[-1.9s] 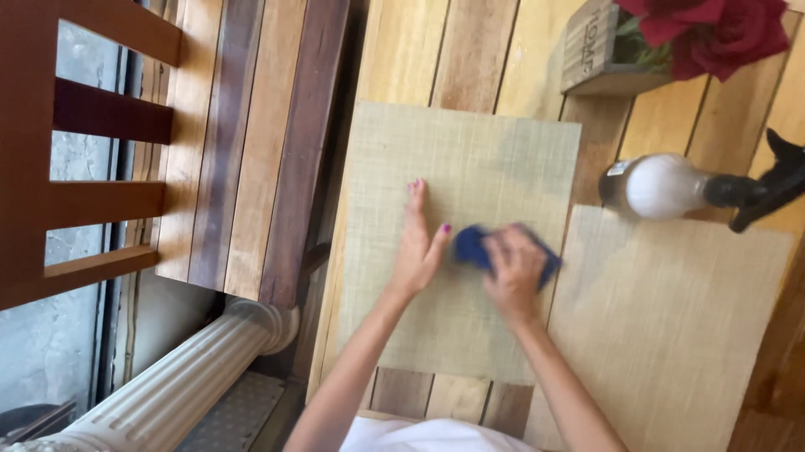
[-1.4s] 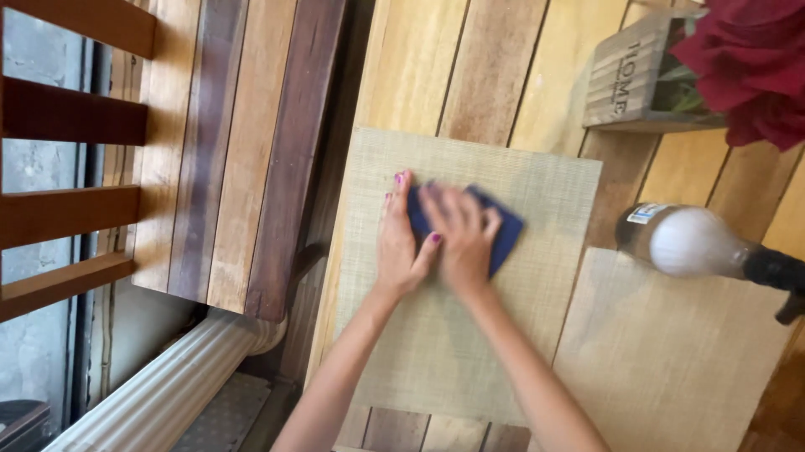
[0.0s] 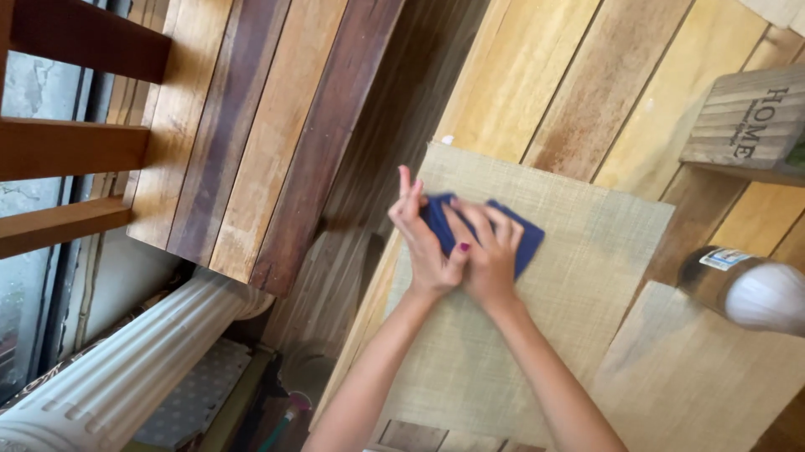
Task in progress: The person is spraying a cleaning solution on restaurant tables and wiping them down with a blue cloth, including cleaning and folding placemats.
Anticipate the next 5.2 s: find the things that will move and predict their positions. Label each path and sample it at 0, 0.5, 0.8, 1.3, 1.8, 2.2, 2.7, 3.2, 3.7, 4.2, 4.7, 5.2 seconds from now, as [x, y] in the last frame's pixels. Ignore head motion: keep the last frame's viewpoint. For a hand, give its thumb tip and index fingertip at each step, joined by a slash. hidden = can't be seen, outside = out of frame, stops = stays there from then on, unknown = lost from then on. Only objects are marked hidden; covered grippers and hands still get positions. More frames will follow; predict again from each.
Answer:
blue cloth: [484, 234] [513, 204] [514, 202] [511, 210] [504, 195] [510, 255] [551, 266] [598, 258] [616, 243] [596, 321] [472, 339] [458, 281]
left hand: [464, 243]/[410, 182] [468, 212]/[456, 179] [462, 177]/[447, 132] [466, 218]/[441, 181] [464, 231]/[428, 184] [484, 242]/[453, 183] [491, 226]/[482, 176] [545, 246]/[552, 206] [570, 256]/[564, 205] [545, 283]/[549, 244] [432, 334]/[412, 301] [406, 365]/[374, 328]
right hand: [446, 237]/[445, 207] [483, 196]/[495, 160] [475, 196]/[488, 162] [472, 204]/[477, 161] [474, 186]/[479, 140] [490, 252]/[481, 219] [523, 269]/[528, 224] [557, 249]/[591, 211] [582, 226]/[632, 192] [567, 309]/[606, 284] [441, 338]/[437, 311] [424, 278]/[429, 243]

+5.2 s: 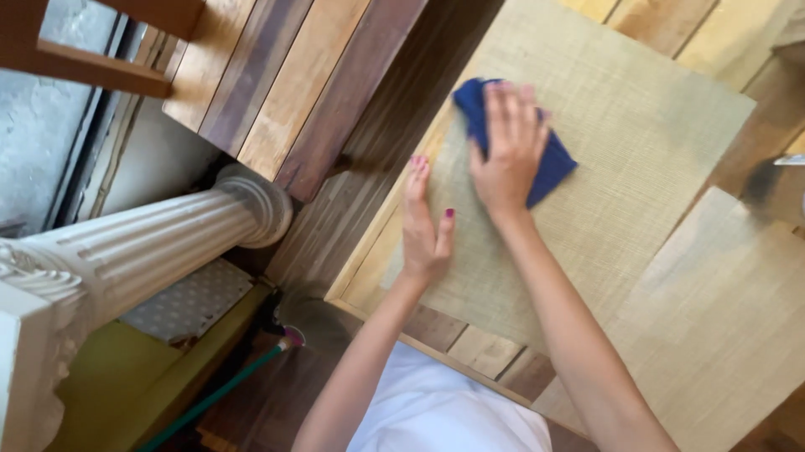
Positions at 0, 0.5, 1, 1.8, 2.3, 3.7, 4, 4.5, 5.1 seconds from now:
blue cloth: [513, 142] [542, 193] [513, 241] [613, 252] [571, 273] [525, 298] [570, 275] [530, 291] [442, 277]
left hand: [449, 208]/[422, 163] [457, 215]/[431, 175] [480, 220]/[479, 179] [587, 230]/[599, 186] [591, 227]/[602, 183] [509, 289]/[513, 260] [513, 291]/[516, 261] [487, 301]/[472, 262] [412, 287]/[391, 238]
right hand: [475, 141]/[494, 88] [518, 191]/[511, 148] [510, 247]/[506, 203] [637, 235]/[696, 213] [596, 278]/[624, 238] [528, 329]/[534, 298] [572, 288]/[611, 267] [533, 323]/[537, 288] [426, 301]/[417, 268]

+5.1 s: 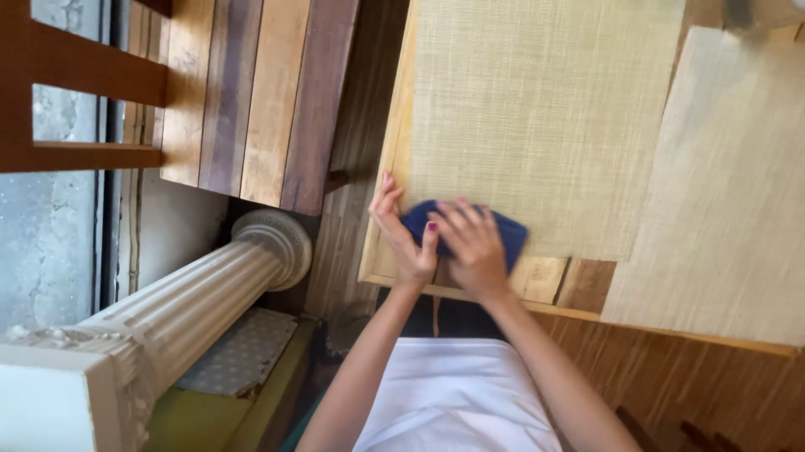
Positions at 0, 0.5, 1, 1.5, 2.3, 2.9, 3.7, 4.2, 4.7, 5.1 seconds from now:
blue cloth: [465, 232] [440, 200] [567, 202] [649, 162] [592, 109] stops
clear spray bottle with black trigger: [761, 13] [761, 13] [761, 13] [761, 13] [761, 13] [766, 42] [796, 284] [712, 377] [673, 400] [659, 430]
left hand: [431, 219]/[397, 185] [417, 217]/[385, 185] [528, 230]/[510, 204] [769, 203]/[740, 163] outside outside outside outside outside outside
right hand: [455, 246]/[433, 214] [413, 192]/[411, 161] [613, 220]/[645, 187] [774, 191]/[787, 182] outside outside outside outside outside outside

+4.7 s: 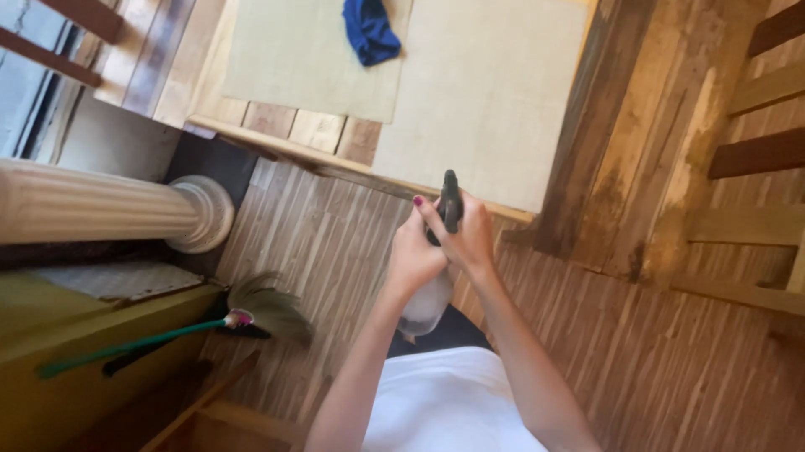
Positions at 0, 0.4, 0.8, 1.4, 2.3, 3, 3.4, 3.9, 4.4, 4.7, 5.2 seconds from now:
clear spray bottle with black trigger: [434, 264] [411, 292] [387, 331] [390, 355] [486, 387] [508, 390] [462, 339] [374, 219] [325, 84] [304, 33] [292, 1]
left hand: [457, 233]/[442, 197] [429, 276]/[417, 229] [402, 320]/[387, 277] [405, 346]/[394, 311] [520, 390]/[509, 336] [544, 393]/[534, 341] [492, 333]/[479, 280] [383, 215]/[361, 156] [319, 73]/[297, 12] [293, 11]/outside outside
right hand: [419, 203]/[435, 210] [392, 241]/[412, 246] [353, 294]/[378, 295] [360, 337]/[383, 326] [491, 367]/[508, 366] [515, 377]/[534, 370] [453, 305]/[474, 305] [326, 193]/[359, 167] [260, 58]/[291, 10] outside outside

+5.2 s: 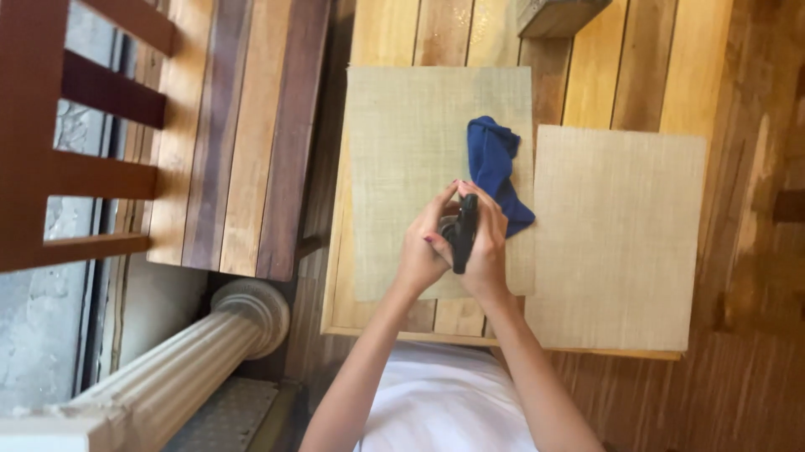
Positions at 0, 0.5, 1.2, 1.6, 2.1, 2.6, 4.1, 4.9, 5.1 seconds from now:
blue cloth: [494, 169] [494, 169] [494, 169] [494, 169] [496, 169] [604, 196] [583, 198] [656, 187] [636, 163]
clear spray bottle with black trigger: [455, 236] [455, 230] [440, 226] stops
left hand: [461, 232]/[452, 181] [452, 228]/[440, 187] [535, 288]/[528, 276] [520, 224]/[506, 193] [499, 192]/[499, 153] [608, 203]/[608, 161] [596, 178]/[565, 152] [647, 178]/[639, 146] [652, 177]/[642, 145]
right hand: [424, 233]/[465, 191] [429, 234]/[472, 184] [545, 294]/[565, 253] [527, 225]/[546, 183] [495, 177]/[518, 122] [640, 186]/[652, 161] [596, 189]/[598, 164] [688, 161]/[713, 142] [655, 147]/[680, 124]

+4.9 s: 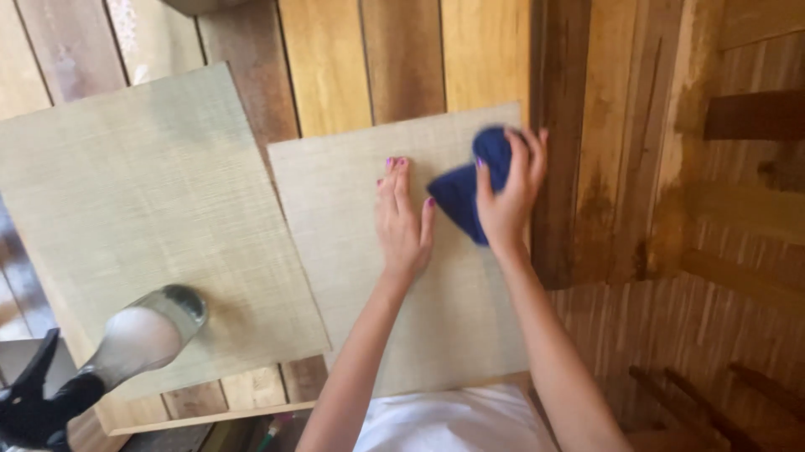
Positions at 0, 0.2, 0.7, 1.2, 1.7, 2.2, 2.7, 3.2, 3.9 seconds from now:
blue cloth: [478, 186] [448, 156] [471, 167] [451, 257] [351, 296] [341, 262] [469, 272] [480, 313] [497, 346]
left hand: [429, 199]/[402, 161] [431, 200]/[403, 161] [438, 207]/[417, 166] [355, 263]/[347, 237] [304, 314]/[273, 285] [305, 316]/[274, 285] [395, 318]/[378, 285] [405, 311]/[398, 280] [434, 356]/[408, 338]
right hand: [484, 162]/[506, 134] [440, 148]/[459, 112] [470, 150]/[494, 118] [438, 254]/[451, 226] [333, 314]/[318, 295] [326, 282]/[326, 256] [464, 265]/[492, 250] [476, 314]/[497, 299] [497, 360]/[503, 345]

